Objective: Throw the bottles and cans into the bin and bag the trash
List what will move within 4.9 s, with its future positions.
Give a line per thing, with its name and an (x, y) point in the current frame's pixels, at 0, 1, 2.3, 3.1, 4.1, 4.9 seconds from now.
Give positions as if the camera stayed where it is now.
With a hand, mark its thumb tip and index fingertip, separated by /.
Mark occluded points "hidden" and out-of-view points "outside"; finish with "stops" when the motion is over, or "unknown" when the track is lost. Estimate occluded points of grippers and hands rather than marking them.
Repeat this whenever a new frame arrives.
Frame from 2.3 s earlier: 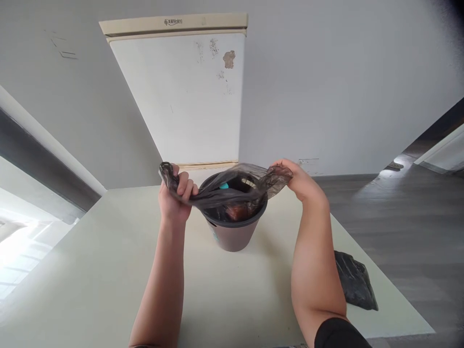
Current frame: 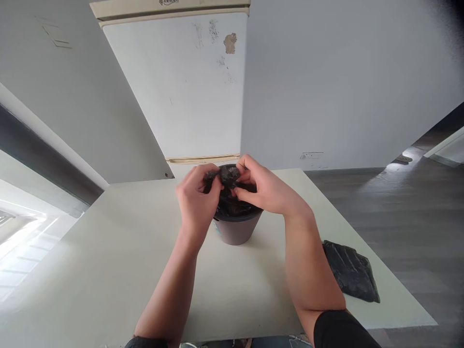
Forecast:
black trash bag filled with rubbish: (231, 193) (230, 200) (228, 201) (238, 179) (339, 247) (332, 257)
clear plastic bottle with teal cap: hidden hidden hidden (227, 171) (329, 230) hidden
left hand: (219, 180)/(225, 174) (225, 185)/(219, 202) (232, 185)/(231, 175) (190, 186)/(198, 212) outside outside
right hand: (236, 190)/(245, 178) (230, 192)/(228, 198) (239, 197)/(238, 202) (256, 153)/(251, 154) (417, 222)/(356, 212) (386, 263)/(387, 256)

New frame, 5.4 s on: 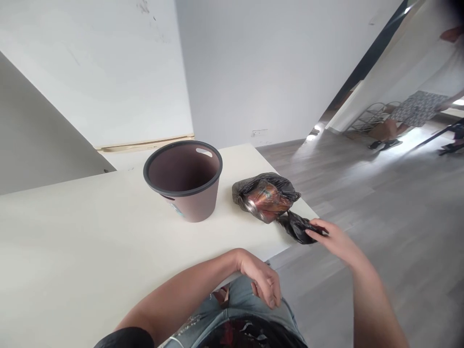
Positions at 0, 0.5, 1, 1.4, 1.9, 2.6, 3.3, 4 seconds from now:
empty black bin liner: (300, 227) (296, 219) (293, 213) (205, 199) (225, 201) (213, 221) (252, 220) (238, 213)
left hand: (270, 318)/(259, 298) (294, 288)/(273, 289) (263, 195)/(252, 204) (200, 165)/(202, 167) (210, 181)/(205, 179) (173, 170)/(182, 162) (224, 197)/(227, 175) (174, 199)/(193, 197)

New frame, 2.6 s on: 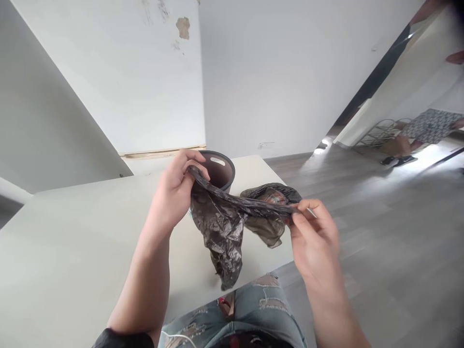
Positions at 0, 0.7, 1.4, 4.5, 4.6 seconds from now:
empty black bin liner: (228, 220) (265, 219) (253, 213) (222, 201) (224, 201)
left hand: (197, 174)/(205, 168) (240, 199)/(243, 180) (195, 199)/(211, 198) (157, 182)/(154, 160) (157, 183)/(156, 162)
right hand: (293, 211)/(301, 215) (300, 190)/(295, 187) (343, 167)/(342, 160) unknown

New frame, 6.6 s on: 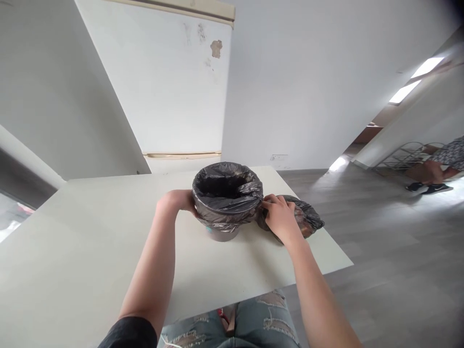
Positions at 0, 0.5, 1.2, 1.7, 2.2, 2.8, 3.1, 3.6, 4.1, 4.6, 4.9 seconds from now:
black trash bag filled with rubbish: (300, 218) (300, 218) (300, 218) (300, 218) (300, 218) (300, 218) (300, 218) (284, 220) (223, 211) (207, 201) (200, 203)
empty black bin liner: (228, 195) hidden hidden (233, 200) (227, 194) (254, 162) (271, 164) stops
small mauve waste bin: (225, 209) (225, 209) (225, 209) (225, 209) (225, 202) (252, 173) (265, 174) stops
right hand: (272, 210)/(260, 208) (233, 198)/(241, 214) unknown

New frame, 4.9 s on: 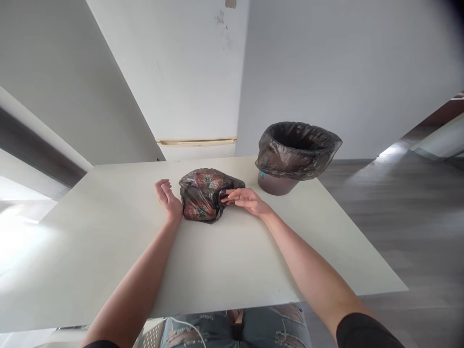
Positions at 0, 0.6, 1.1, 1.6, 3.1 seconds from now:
black trash bag filled with rubbish: (207, 194) (212, 187) (202, 194) (205, 193) (207, 205)
left hand: (166, 186)/(172, 182) (190, 190)/(195, 189) (153, 189)/(157, 188) (172, 185)/(173, 188) (190, 187)/(191, 188)
right hand: (237, 201)/(232, 199) (235, 191)/(233, 191) (233, 209)/(231, 214) (233, 204)/(230, 190) (233, 196)/(232, 191)

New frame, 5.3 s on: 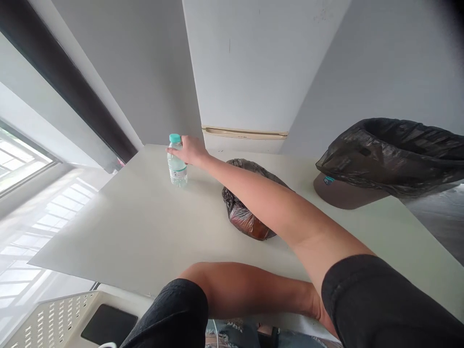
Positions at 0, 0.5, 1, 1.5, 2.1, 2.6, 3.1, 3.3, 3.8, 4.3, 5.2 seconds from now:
black trash bag filled with rubbish: (250, 201) (250, 201) (250, 201) (250, 201) (250, 201) (250, 201) (250, 201) (250, 201) (250, 201) (250, 201) (265, 195)
clear plastic bottle with teal cap: (177, 163) (168, 171) stops
orange soda can: (260, 185) (260, 185) (260, 185) (260, 185) (258, 191) (280, 194) (209, 186) (201, 182) (205, 179) stops
right hand: (163, 150)/(177, 149) (145, 167)/(159, 156) (245, 180)/(254, 184) (275, 211)/(265, 212) (256, 199)/(261, 190) (290, 193)/(289, 172) (212, 182)/(204, 163) (202, 179)/(193, 165) (203, 178)/(199, 165) (283, 192)/(296, 201) (268, 177)/(263, 179)

